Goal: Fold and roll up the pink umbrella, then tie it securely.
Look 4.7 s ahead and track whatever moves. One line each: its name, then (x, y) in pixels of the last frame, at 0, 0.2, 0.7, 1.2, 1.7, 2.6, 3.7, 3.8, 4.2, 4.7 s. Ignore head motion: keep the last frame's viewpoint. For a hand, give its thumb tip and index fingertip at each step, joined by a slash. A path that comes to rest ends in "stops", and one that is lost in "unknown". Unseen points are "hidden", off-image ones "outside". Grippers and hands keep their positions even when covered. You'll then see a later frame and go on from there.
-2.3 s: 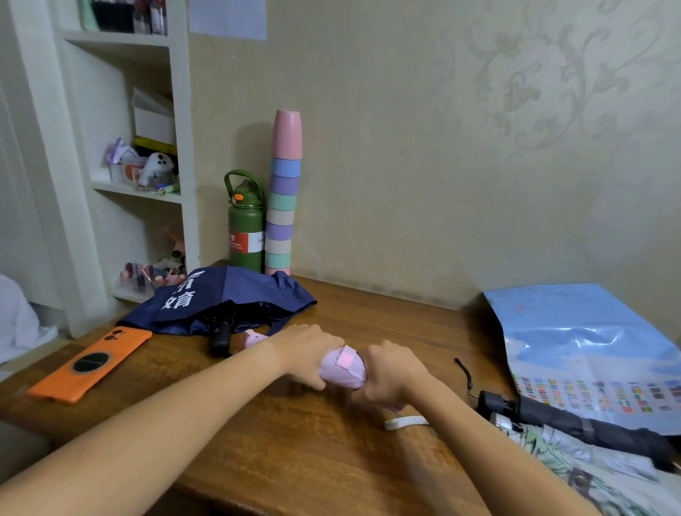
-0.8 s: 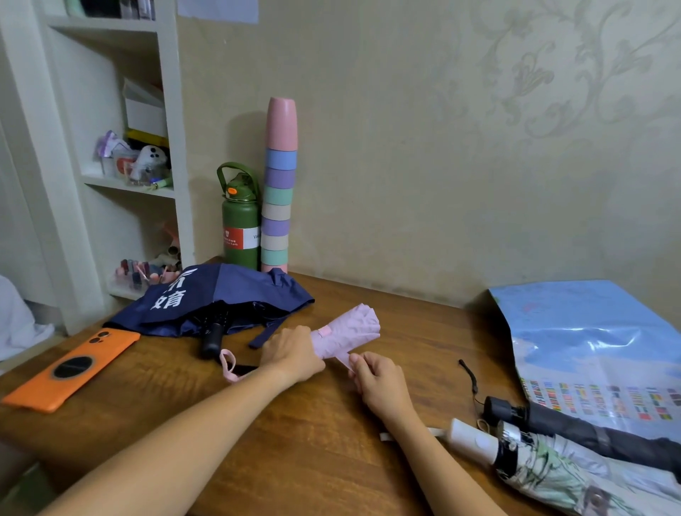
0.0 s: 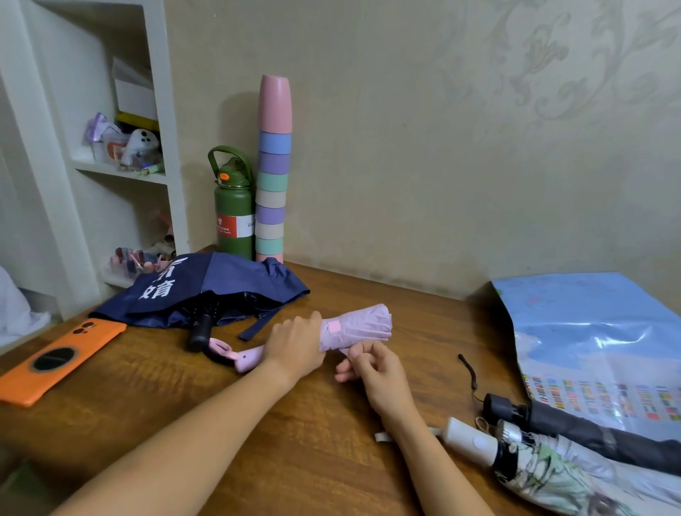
pink folding umbrella: (317, 336) (318, 336) (325, 339) (328, 339) (329, 340) (345, 353) (454, 371) (486, 382) (572, 426) (580, 431)
left hand: (323, 339)/(316, 322) (321, 341)/(315, 323) (322, 341)/(323, 318) (321, 342)/(325, 326) (320, 350)/(324, 333) (329, 334)/(338, 332) (463, 405)/(463, 366) (491, 419)/(488, 374) (508, 422)/(506, 398) (345, 339)/(352, 307)
right hand: (356, 352)/(350, 357) (354, 361)/(345, 350) (353, 347)/(344, 348) (350, 344)/(352, 350) (351, 347)/(350, 347) (348, 390)/(365, 368) (479, 421)/(492, 381) (520, 442)/(541, 403) (538, 417)/(541, 411) (403, 375)/(407, 377)

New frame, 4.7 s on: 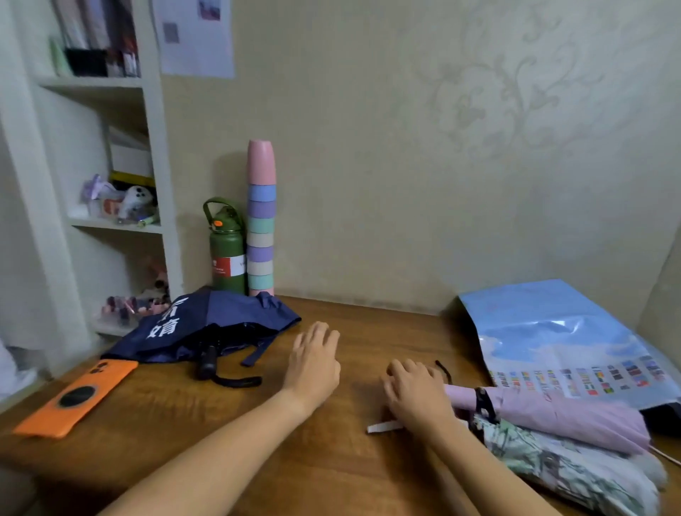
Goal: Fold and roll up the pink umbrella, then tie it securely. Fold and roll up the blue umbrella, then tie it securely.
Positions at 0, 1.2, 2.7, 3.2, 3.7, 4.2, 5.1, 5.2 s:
dark blue folding umbrella: (210, 323) (297, 353) (310, 320) (311, 329) (306, 343) (305, 353) (310, 345) (307, 344)
left hand: (333, 352)/(337, 324) (254, 382)/(281, 357) (285, 344)/(280, 334) (314, 326)/(315, 315) (302, 349)/(307, 329) (292, 317)/(288, 331) (312, 369)/(310, 371) (313, 346)/(298, 362)
right hand: (384, 376)/(388, 379) (342, 342)/(343, 343) (332, 331)/(350, 296) (332, 312)/(329, 324) (320, 366)/(324, 357) (323, 344)/(320, 332) (328, 333)/(321, 339) (330, 335)/(318, 345)

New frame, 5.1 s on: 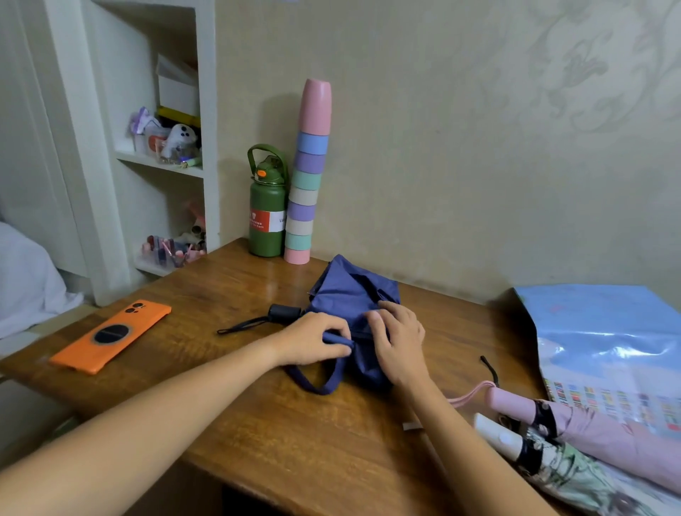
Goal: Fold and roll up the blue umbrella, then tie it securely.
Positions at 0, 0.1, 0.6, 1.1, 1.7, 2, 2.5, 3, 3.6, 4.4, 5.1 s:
dark blue folding umbrella: (353, 321) (352, 321) (357, 318) (358, 326) (357, 341) (355, 341) stops
left hand: (353, 348)/(350, 349) (357, 324)/(339, 339) (356, 300)/(356, 292) (353, 351)/(345, 356) (348, 388)/(334, 397) (350, 372)/(359, 359) (338, 392)/(359, 363) (349, 354)/(360, 343) (360, 386)/(370, 354) (311, 285)/(339, 307) (329, 277)/(330, 284)
right hand: (375, 312)/(364, 316) (380, 317)/(363, 323) (378, 325)/(378, 322) (365, 364)/(373, 357) (392, 410)/(386, 399) (383, 409)/(375, 389) (308, 430)/(318, 430) (382, 357)/(384, 368) (402, 338)/(407, 333) (402, 300)/(394, 304) (395, 314)/(396, 312)

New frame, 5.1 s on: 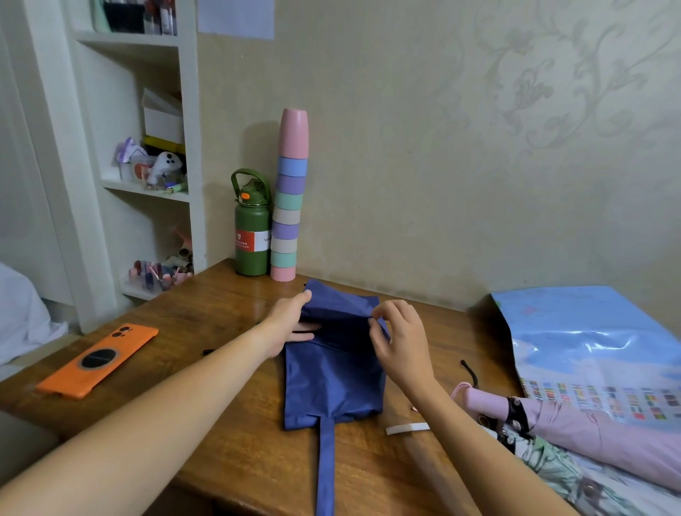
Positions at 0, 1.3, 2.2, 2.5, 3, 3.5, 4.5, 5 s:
left hand: (311, 292)/(313, 299) (307, 310)/(298, 315) (323, 343)/(335, 337) (330, 367)/(333, 344) (337, 397)/(336, 346) (338, 400)/(338, 348) (289, 301)/(325, 335) (308, 305)/(318, 311)
right hand: (374, 323)/(374, 322) (356, 404)/(354, 400) (363, 398)/(358, 395) (354, 390)/(363, 398) (338, 403)/(342, 362) (369, 322)/(382, 310) (365, 327)/(367, 319) (384, 353)/(377, 339)

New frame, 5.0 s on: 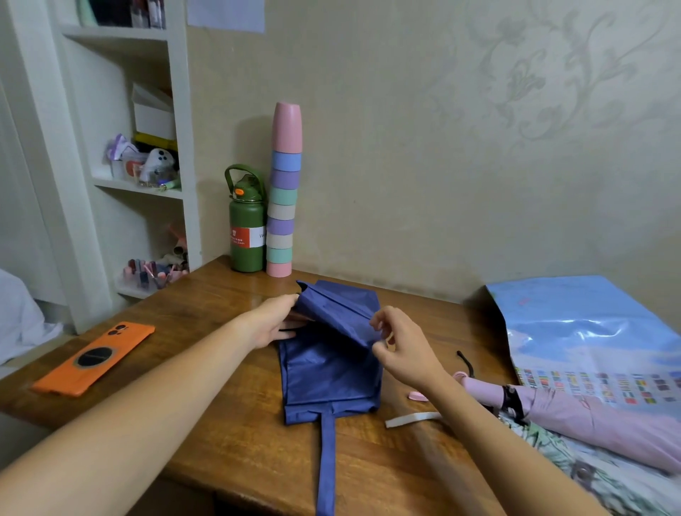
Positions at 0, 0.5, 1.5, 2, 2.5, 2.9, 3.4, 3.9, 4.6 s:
left hand: (305, 300)/(315, 305) (296, 296)/(314, 301) (294, 304)/(305, 307) (294, 296)/(299, 307) (308, 306)/(294, 301) (308, 309)/(304, 292) (340, 366)/(347, 328) (341, 367)/(347, 329) (331, 371)/(352, 345)
right hand: (381, 345)/(374, 332) (373, 336)/(378, 335) (360, 341)/(379, 318) (365, 372)/(360, 363) (352, 386)/(333, 367) (355, 376)/(351, 372) (345, 382)/(347, 389) (364, 318)/(387, 303) (358, 313)/(361, 282)

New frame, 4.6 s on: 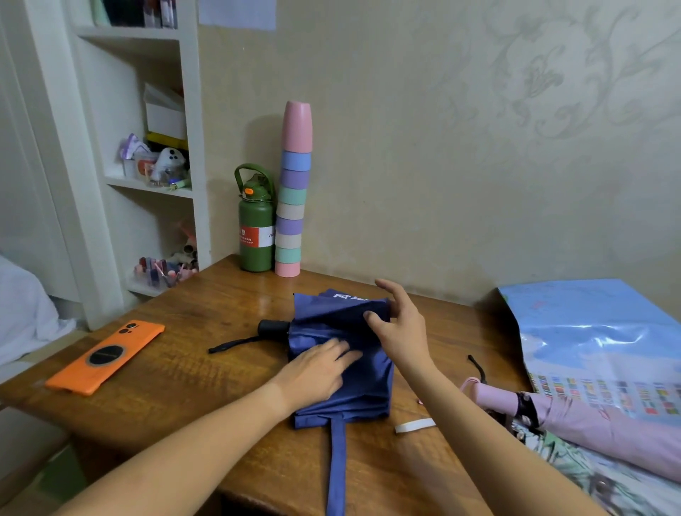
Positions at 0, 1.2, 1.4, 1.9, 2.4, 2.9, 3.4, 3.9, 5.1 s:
left hand: (340, 373)/(362, 347) (305, 315)/(287, 307) (346, 346)/(343, 341) (359, 380)/(367, 342) (360, 380)/(366, 341) (310, 308)/(316, 319) (300, 294)/(324, 307) (318, 295)/(320, 323) (356, 366)/(361, 329)
right hand: (368, 315)/(371, 284) (375, 382)/(362, 390) (378, 372)/(364, 379) (390, 337)/(402, 324) (380, 299)/(404, 291) (385, 330)/(387, 330) (387, 375)/(375, 371) (378, 373)/(372, 356) (381, 322)/(393, 324)

